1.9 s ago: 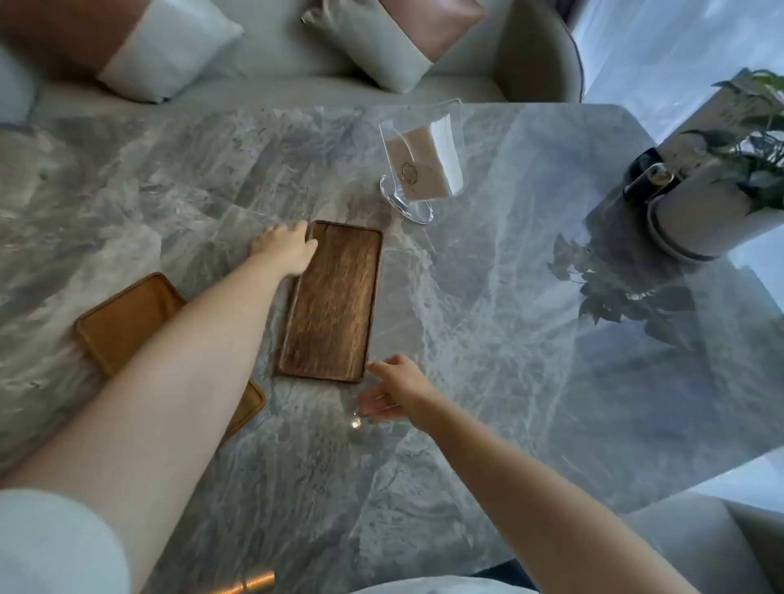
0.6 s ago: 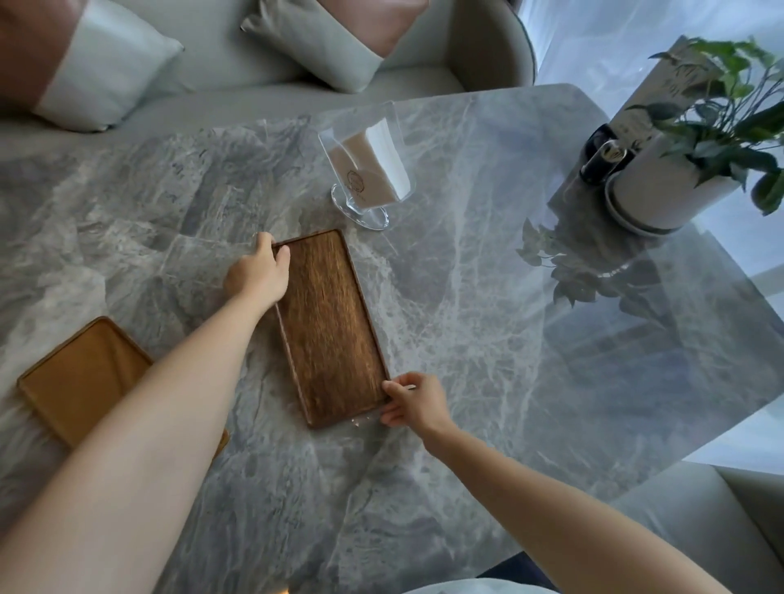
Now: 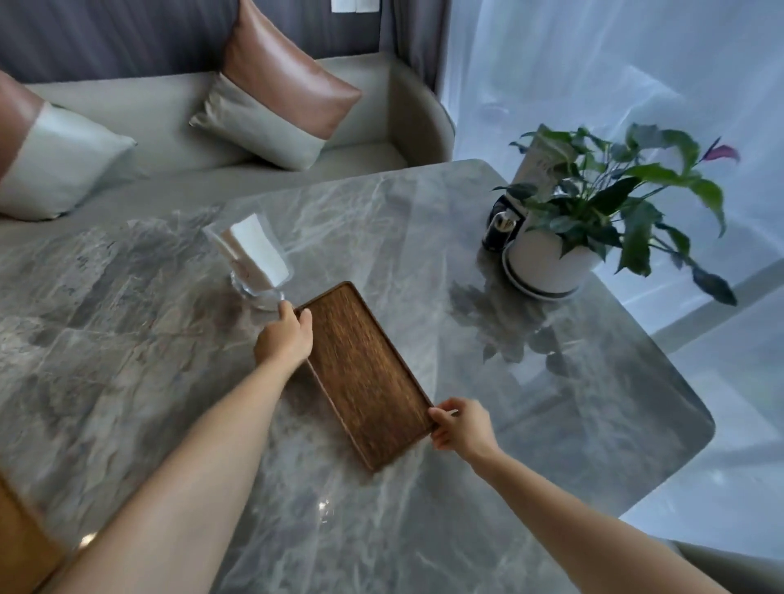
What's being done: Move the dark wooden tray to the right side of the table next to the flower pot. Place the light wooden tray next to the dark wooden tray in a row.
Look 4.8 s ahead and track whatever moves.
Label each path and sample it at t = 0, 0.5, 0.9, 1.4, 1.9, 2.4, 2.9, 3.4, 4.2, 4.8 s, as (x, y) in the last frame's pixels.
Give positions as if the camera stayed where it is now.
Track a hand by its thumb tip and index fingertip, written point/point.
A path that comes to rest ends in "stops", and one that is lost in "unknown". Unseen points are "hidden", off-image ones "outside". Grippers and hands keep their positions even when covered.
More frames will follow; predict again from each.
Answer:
dark wooden tray: (364, 374) (462, 323) (483, 305) (484, 298) (481, 290) stops
light wooden tray: (22, 551) (22, 551) (22, 551) (22, 551) (22, 551) (22, 551) (22, 551) (22, 551) outside outside
left hand: (301, 308)/(286, 312) (417, 264)/(395, 269) (441, 252)/(419, 258) (448, 250)/(424, 249) (442, 260)/(422, 238) (293, 340)/(278, 300) (7, 442)/outside outside outside outside
right hand: (431, 410)/(431, 420) (522, 355)/(521, 363) (542, 327)/(543, 336) (543, 322)/(541, 328) (532, 308)/(541, 305) (352, 321)/(387, 277) (80, 426)/(132, 352) outside/(34, 471) (70, 548)/(49, 567) (97, 520)/(89, 540)

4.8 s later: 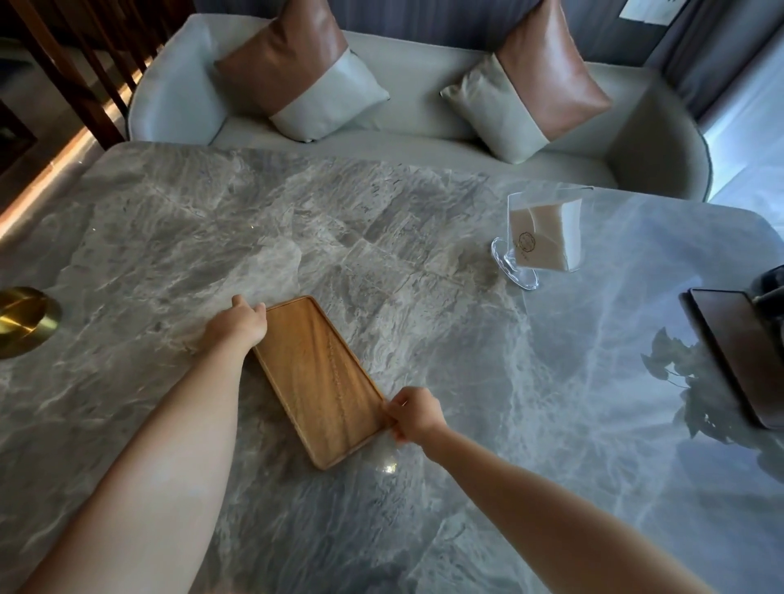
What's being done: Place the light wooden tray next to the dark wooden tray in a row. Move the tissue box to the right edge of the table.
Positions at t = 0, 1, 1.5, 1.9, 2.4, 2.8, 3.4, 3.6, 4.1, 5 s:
light wooden tray: (318, 380) (634, 306) (746, 335) (714, 352) (698, 353) (691, 353) stops
left hand: (256, 301)/(234, 304) (553, 191)/(526, 206) (671, 237)/(654, 231) (647, 282)/(630, 259) (636, 290)/(617, 268) (635, 291)/(617, 272) (638, 293)/(622, 273) (636, 295)/(621, 275) (691, 260)/(694, 222) (528, 225)/(548, 152)
right hand: (386, 401)/(392, 414) (699, 357)/(710, 374) outside (772, 406)/(776, 416) (756, 402)/(767, 413) (761, 409)/(748, 412) (774, 421)/(762, 411) (774, 418)/(763, 410) (755, 344)/(782, 329) (559, 241)/(611, 193)

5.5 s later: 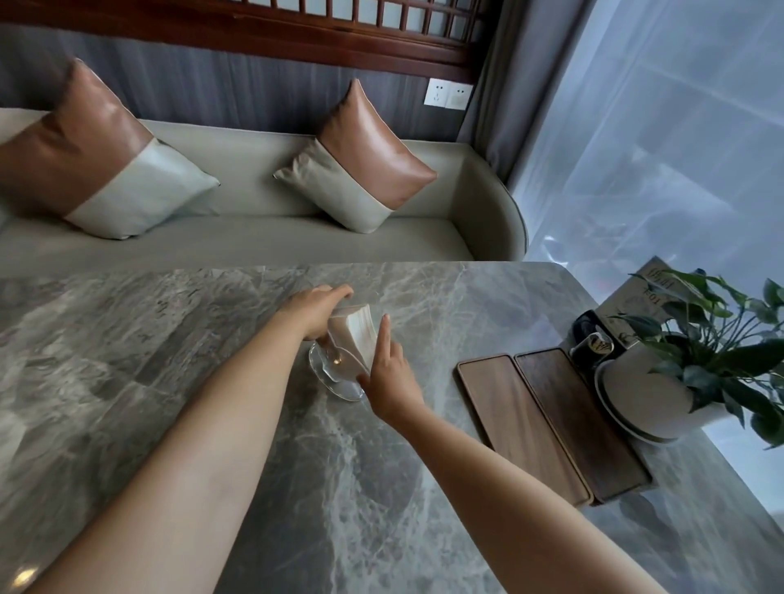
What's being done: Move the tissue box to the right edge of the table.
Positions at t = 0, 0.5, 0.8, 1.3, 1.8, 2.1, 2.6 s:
clear tissue holder with white tissues: (349, 344) (404, 352) (529, 366) outside outside outside outside
left hand: (325, 336)/(348, 293) (377, 359)/(382, 313) (496, 373)/(503, 324) (745, 481)/(765, 440) outside outside outside
right hand: (362, 375)/(389, 313) (427, 384)/(439, 311) (555, 406)/(576, 325) outside outside outside outside

